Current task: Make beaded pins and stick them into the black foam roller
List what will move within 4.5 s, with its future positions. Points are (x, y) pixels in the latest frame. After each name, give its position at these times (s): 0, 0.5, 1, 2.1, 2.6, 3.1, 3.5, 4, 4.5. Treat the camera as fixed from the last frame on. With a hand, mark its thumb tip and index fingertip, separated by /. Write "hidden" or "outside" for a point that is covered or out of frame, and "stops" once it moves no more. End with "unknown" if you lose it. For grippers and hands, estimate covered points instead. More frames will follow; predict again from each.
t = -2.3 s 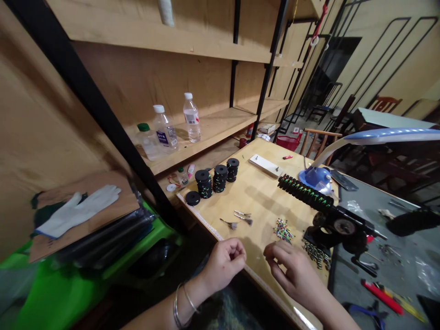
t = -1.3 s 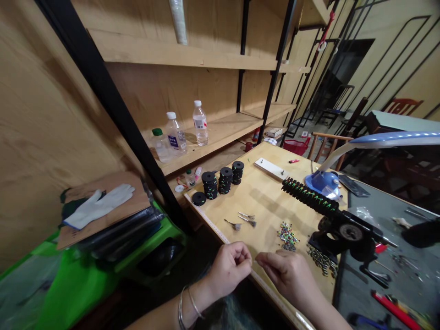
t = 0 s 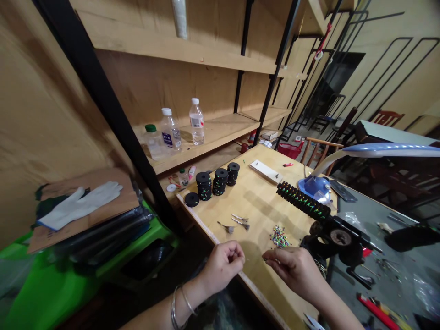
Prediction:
thin beaded line with pin: (261, 258) (265, 259) (266, 257) (275, 249) (275, 253) stops
left hand: (245, 260)/(243, 264) (268, 266)/(269, 261) (268, 265)/(264, 259) (283, 259)/(276, 260) (273, 261)/(266, 262) (270, 267)/(268, 265) (279, 255)/(272, 260) (272, 258)/(270, 260) (283, 256)/(275, 261)
right hand: (268, 258)/(263, 259) (265, 256)/(269, 265) (266, 251)/(272, 264) (276, 243)/(272, 250) (279, 252)/(282, 261) stops

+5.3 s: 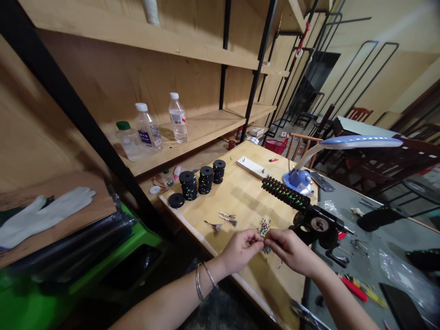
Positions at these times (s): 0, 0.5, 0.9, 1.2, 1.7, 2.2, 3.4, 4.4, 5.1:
left hand: (266, 243)/(263, 249) (261, 245)/(256, 251) (265, 244)/(262, 250) (265, 245)/(260, 251) (264, 244)/(259, 249) (270, 242)/(267, 247) (258, 236)/(259, 244) (261, 240)/(258, 242) (263, 239)/(257, 244)
right hand: (264, 240)/(269, 250) (268, 243)/(269, 249) (268, 244)/(269, 250) (270, 244)/(271, 250) (274, 243)/(274, 248) (272, 244)/(273, 249) (265, 238)/(265, 246) (265, 239)/(263, 243) (268, 237)/(262, 237)

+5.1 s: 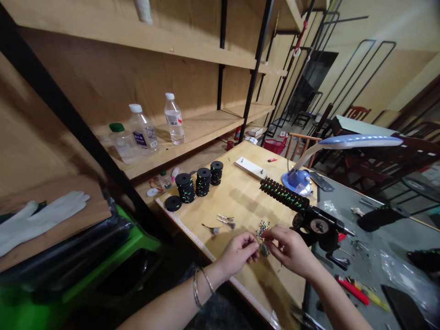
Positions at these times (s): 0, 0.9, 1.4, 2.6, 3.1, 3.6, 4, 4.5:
black winder crank handle: (338, 261) (340, 264) (349, 272) (363, 248) (360, 246) (372, 244) (379, 248) (379, 248)
thin beaded line with pin: (261, 240) (257, 253) (277, 231) (287, 206) (291, 211) (290, 222) (286, 218) (284, 213)
left hand: (262, 242)/(257, 248) (259, 254)/(253, 259) (278, 232)/(275, 238) (291, 206)/(286, 209) (295, 208)/(286, 212) (292, 219)/(288, 227) (289, 220)/(287, 233) (289, 211)/(288, 226)
right hand: (268, 241)/(262, 240) (342, 268)/(334, 259) (352, 276)/(347, 268) (361, 249)/(357, 244) (361, 250)/(356, 243) (362, 240)/(361, 226) (305, 193)/(295, 188) (303, 196)/(298, 200)

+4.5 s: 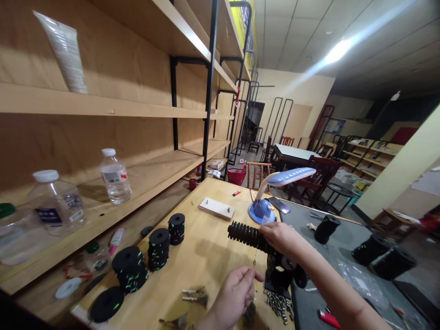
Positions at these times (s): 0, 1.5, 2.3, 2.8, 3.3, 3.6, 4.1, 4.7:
thin beaded line with pin: (254, 263) (254, 257) (256, 261) (252, 264) (259, 268) (255, 271) (255, 271) (250, 272)
left hand: (257, 266)/(261, 280) (257, 259)/(260, 272) (259, 267)/(262, 280) (256, 267)/(259, 281) (264, 277)/(268, 290) (260, 280)/(263, 294) (258, 282)/(259, 298) (253, 282)/(256, 297)
right hand: (267, 234)/(264, 239) (261, 236)/(262, 244) (271, 236)/(267, 241) (253, 257)/(250, 257) (279, 264)/(275, 273) (282, 274)/(279, 272) (258, 255)/(258, 256) (255, 252)/(255, 253)

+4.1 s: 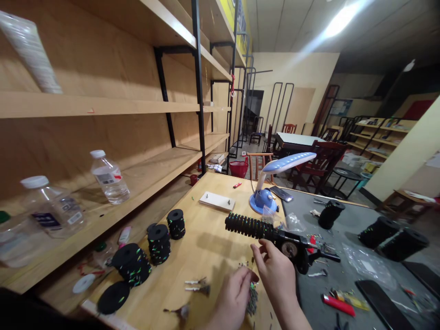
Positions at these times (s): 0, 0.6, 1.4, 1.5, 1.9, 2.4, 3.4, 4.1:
black winder crank handle: (331, 257) (331, 257) (331, 257) (331, 257) (331, 257) (331, 257) (324, 248) (328, 253)
thin beaded line with pin: (252, 260) (248, 262) (247, 261) (247, 261) (247, 262) (253, 270) (258, 274) (248, 259)
left hand: (255, 271)/(258, 286) (251, 271)/(256, 286) (249, 269)/(251, 285) (249, 268)/(249, 285) (249, 271)/(253, 288) (251, 273)/(254, 288) (257, 261)/(260, 281) (238, 247)/(242, 266)
right hand: (255, 245)/(256, 246) (252, 242)/(253, 243) (251, 242)/(250, 243) (251, 242)/(250, 243) (254, 253)/(256, 247) (331, 262)/(328, 247) (324, 251)/(322, 243) (329, 259)/(329, 247)

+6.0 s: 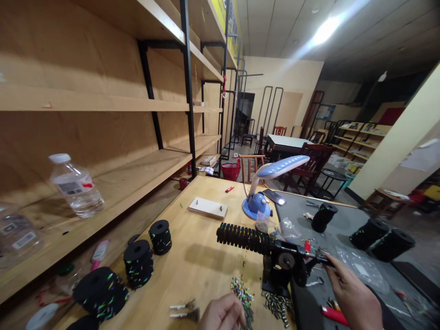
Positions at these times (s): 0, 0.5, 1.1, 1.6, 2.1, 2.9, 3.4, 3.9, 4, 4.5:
black ribbed foam roller: (242, 237) (242, 237) (242, 237) (242, 237) (242, 237) (244, 240) (258, 242) stops
black winder crank handle: (325, 261) (325, 261) (325, 261) (325, 261) (313, 253) (311, 258) (318, 258) stops
thin beaded line with pin: hidden hidden (245, 268) (246, 266) (249, 258) (255, 269) (256, 276) (245, 271) (248, 266) (251, 257)
right hand: (327, 265)/(325, 254) (327, 265)/(325, 253) (277, 297)/(272, 286) (280, 275)/(277, 268) (318, 257)/(312, 244) (310, 255)/(306, 244) (272, 266)/(267, 262) (249, 266)/(247, 272) (249, 266)/(248, 273) (251, 261)/(248, 265)

